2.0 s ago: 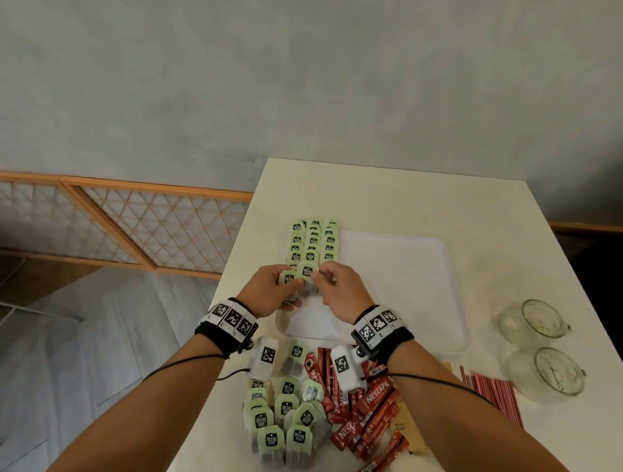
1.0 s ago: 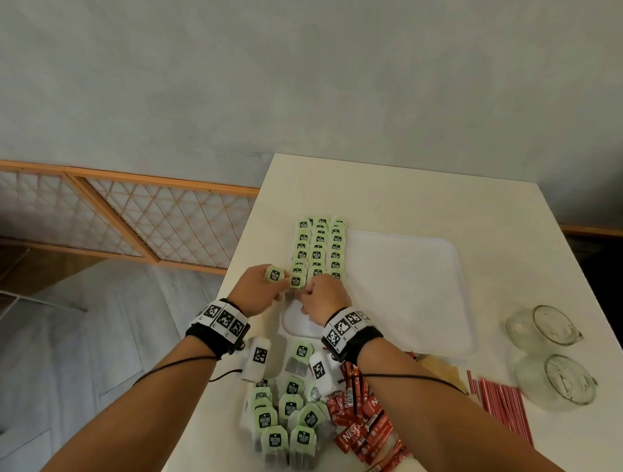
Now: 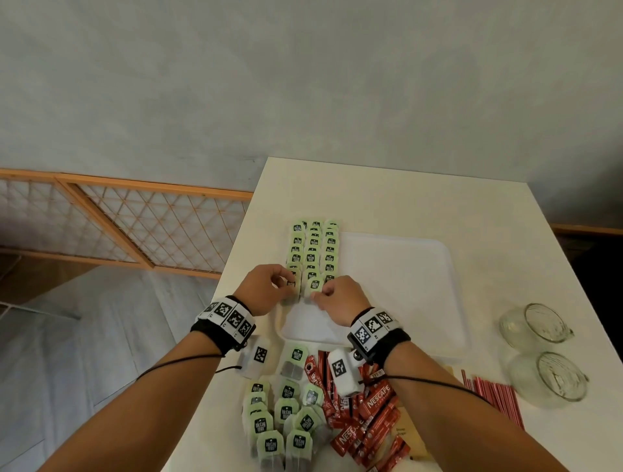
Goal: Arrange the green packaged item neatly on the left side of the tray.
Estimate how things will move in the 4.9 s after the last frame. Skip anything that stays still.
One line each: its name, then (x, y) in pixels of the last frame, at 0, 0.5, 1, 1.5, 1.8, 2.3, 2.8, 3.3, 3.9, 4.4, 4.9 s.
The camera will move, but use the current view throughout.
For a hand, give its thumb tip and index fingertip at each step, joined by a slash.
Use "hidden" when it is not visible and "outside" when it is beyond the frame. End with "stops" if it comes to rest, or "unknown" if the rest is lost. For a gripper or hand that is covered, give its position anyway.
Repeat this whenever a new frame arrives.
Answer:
bunch of green tea bags: (311, 396) (311, 396) (311, 396) (311, 396) (311, 396) (311, 395) (318, 388) (330, 368) (335, 378) (333, 338) (319, 314)
left hand: (292, 288)/(293, 283) (292, 295)/(293, 286) (291, 295)/(293, 285) (293, 293)/(291, 286) (296, 335)/(292, 327) (311, 428)/(318, 383) (325, 399)/(317, 389) (321, 384)/(312, 368) (321, 381)/(315, 381) (325, 326)/(332, 330) (329, 313)/(335, 304)
right hand: (311, 293)/(331, 305) (308, 289)/(319, 285) (328, 282)/(336, 285) (328, 282)/(335, 286) (313, 320)/(318, 327) (327, 359)/(325, 365) (320, 391)/(317, 373) (328, 381)/(321, 377) (334, 387)/(322, 376) (332, 344)/(324, 342) (324, 316)/(331, 294)

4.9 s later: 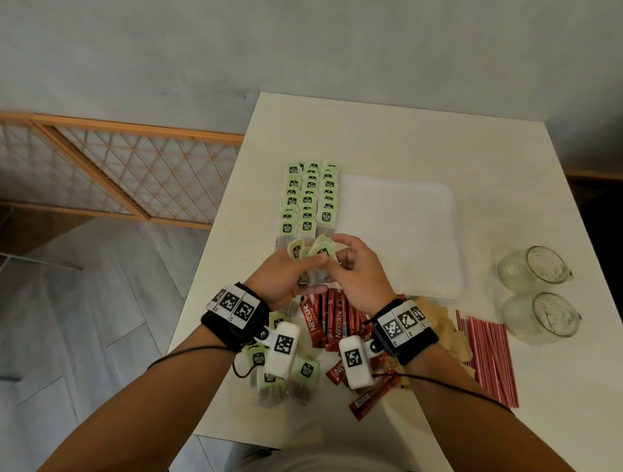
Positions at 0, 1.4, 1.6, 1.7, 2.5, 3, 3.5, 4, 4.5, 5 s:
bunch of green tea bags: (315, 256) (280, 237) (280, 235) (277, 233) (243, 231) (250, 233) (269, 241) (266, 238) (278, 239) (278, 239)
green tea bag: hidden hidden (278, 228) (278, 230) (249, 228) (262, 231) (294, 236) (305, 240) stops
green tea bag: hidden hidden hidden hidden hidden hidden hidden hidden (288, 239) (313, 233)
left hand: (326, 254)/(332, 245) (288, 237)/(288, 243) (290, 236)/(296, 235) (293, 237)/(299, 236) (256, 238)/(263, 234) (260, 241)/(265, 240) (288, 249)/(291, 243) (272, 251)/(285, 242) (289, 244)/(294, 247) (289, 242)/(295, 241)
right hand: (320, 258)/(329, 236) (329, 229)/(338, 231) (315, 231)/(314, 242) (306, 241)/(305, 253) (290, 242)/(293, 259) (289, 238)/(302, 246) (296, 242)/(306, 264) (309, 247)/(315, 268) (298, 241)/(303, 256) (319, 243)/(317, 257)

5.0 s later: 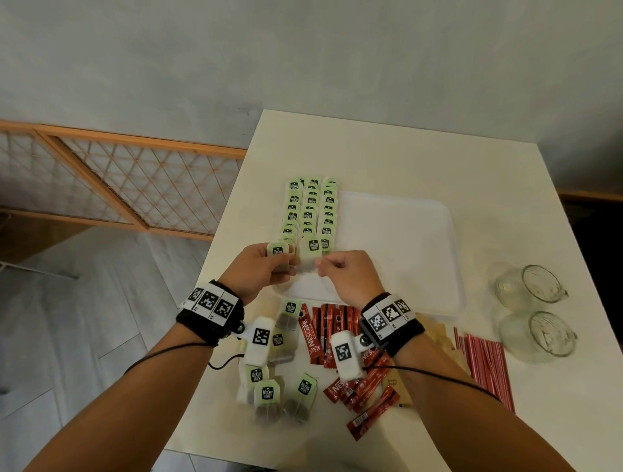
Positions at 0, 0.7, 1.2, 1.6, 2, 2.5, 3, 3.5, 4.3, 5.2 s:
green tea bag: (312, 249) (326, 255) stops
green tea bag: (290, 311) (290, 311) (290, 311) (290, 311) (290, 311) (290, 311) (290, 316) (306, 312) (322, 328) (312, 317)
left hand: (289, 257)/(295, 256) (286, 262)/(283, 262) (289, 261)/(283, 265) (260, 249)/(260, 253) (262, 274)/(261, 279) (286, 302)/(262, 316) (293, 333)/(273, 314) (304, 328)/(285, 318) (294, 353)/(291, 353) (301, 336)/(280, 321)
right hand: (319, 259)/(316, 273) (328, 262)/(339, 283) (292, 268)/(298, 286) (290, 270)/(297, 291) (287, 269)/(304, 285) (302, 271)/(309, 290) (312, 306)/(316, 323) (305, 312)/(323, 332) (320, 326)/(328, 342) (313, 315)/(311, 301)

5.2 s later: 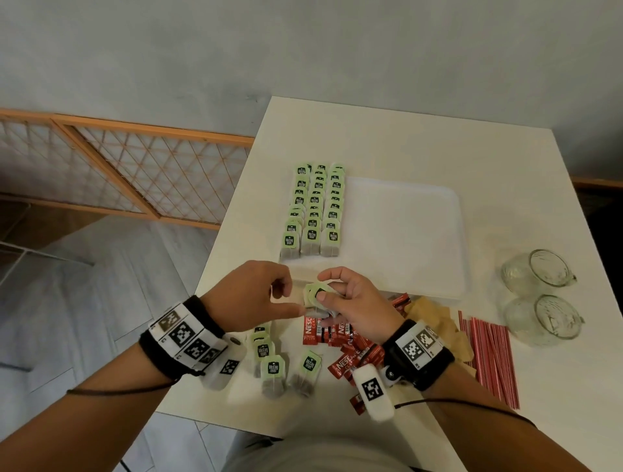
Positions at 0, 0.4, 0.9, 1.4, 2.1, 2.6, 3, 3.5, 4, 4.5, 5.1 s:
green tea bag: (317, 296) (311, 300) (315, 304) (312, 310) (322, 289) (320, 260) (314, 253) (311, 260) (311, 248) (308, 246) hidden
bunch of green tea bags: (261, 333) (260, 329) (277, 324) (298, 293) (311, 267) (304, 248) (291, 250) (281, 247) (265, 242) (264, 245) (270, 240)
green tea bag: hidden hidden hidden hidden hidden hidden hidden (288, 253) (274, 245) (287, 247) (295, 244)
left hand: (306, 312)/(286, 298) (268, 351)/(267, 315) (277, 333)/(271, 330) (305, 295)/(296, 296) (319, 260)/(318, 274) (315, 247)/(330, 251) (316, 262)/(320, 255) (300, 260)/(303, 257) (278, 258)/(285, 249) (281, 256)/(286, 252) (285, 254)/(291, 250)
right hand: (318, 294)/(316, 281) (310, 300)/(303, 286) (315, 305)/(308, 293) (312, 313)/(304, 305) (321, 287)/(314, 284) (317, 260)/(320, 258) (315, 250)/(315, 261) (314, 268)/(312, 274) (317, 257)/(317, 269) (313, 253)/(317, 256) (298, 248)/(303, 261)

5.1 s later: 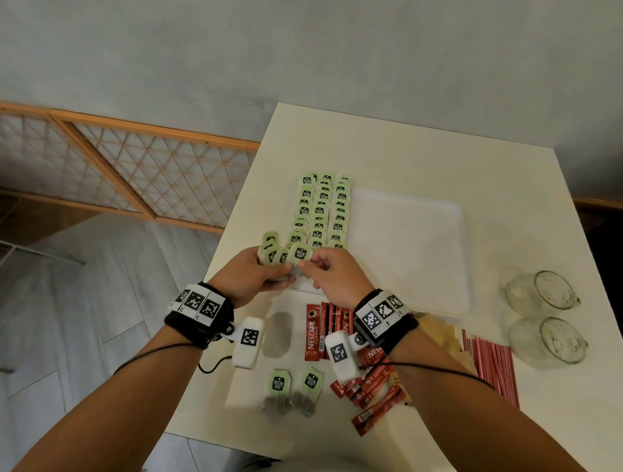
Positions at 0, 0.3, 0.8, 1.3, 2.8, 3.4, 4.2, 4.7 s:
bunch of green tea bags: (274, 251) (255, 245) (257, 247) (261, 248) (294, 242) (283, 234) (271, 240) (284, 239)
green tea bag: hidden (265, 250) (269, 248) (281, 251) (337, 259) hidden hidden hidden
green tea bag: hidden hidden hidden hidden hidden (305, 246) (294, 257) (295, 256)
green tea bag: hidden hidden hidden hidden hidden (283, 239) (276, 243) (298, 247)
left hand: (290, 266)/(295, 262) (266, 255)/(275, 254) (271, 253)/(275, 257) (280, 254)/(281, 256) (302, 258)/(307, 251) (300, 250)/(302, 249) (279, 257)/(279, 258) (296, 262)/(300, 253)
right hand: (303, 260)/(307, 274) (305, 264)/(310, 277) (298, 259)/(303, 271) (303, 249)/(305, 252) (338, 259)/(349, 266) (308, 255)/(316, 266) (294, 266)/(304, 280) (305, 258)/(303, 272)

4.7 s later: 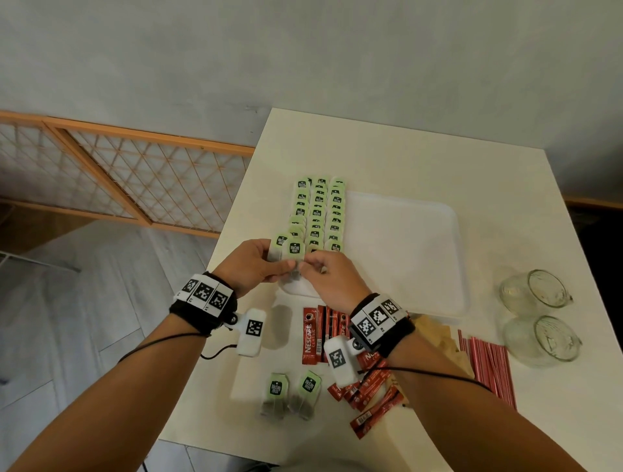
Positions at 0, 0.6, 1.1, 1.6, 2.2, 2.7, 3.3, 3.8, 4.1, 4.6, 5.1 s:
bunch of green tea bags: (280, 243) (280, 244) (286, 252) (305, 258) (335, 267) stops
green tea bag: (294, 251) (311, 266) stops
green tea bag: (275, 392) (275, 392) (275, 392) (275, 392) (275, 392) (275, 392) (275, 392) (275, 392) (275, 392) (277, 389) (295, 367)
left hand: (293, 266)/(296, 257) (280, 256)/(289, 262) (286, 262)/(291, 266) (303, 271)/(301, 272) (304, 274)/(305, 270) (301, 276)/(307, 271) (301, 275)/(309, 269) (310, 286)/(307, 278) (292, 365)/(287, 348) (276, 404)/(281, 372) (298, 380)/(296, 356)
right hand: (301, 262)/(300, 275) (319, 274)/(328, 291) (314, 269)/(328, 290) (306, 269)/(309, 282) (340, 274)/(357, 291) (336, 271)/(336, 261) (323, 270)/(343, 251) (329, 271)/(337, 268) (322, 318)/(324, 317) (311, 348)/(313, 351) (297, 381)/(308, 379)

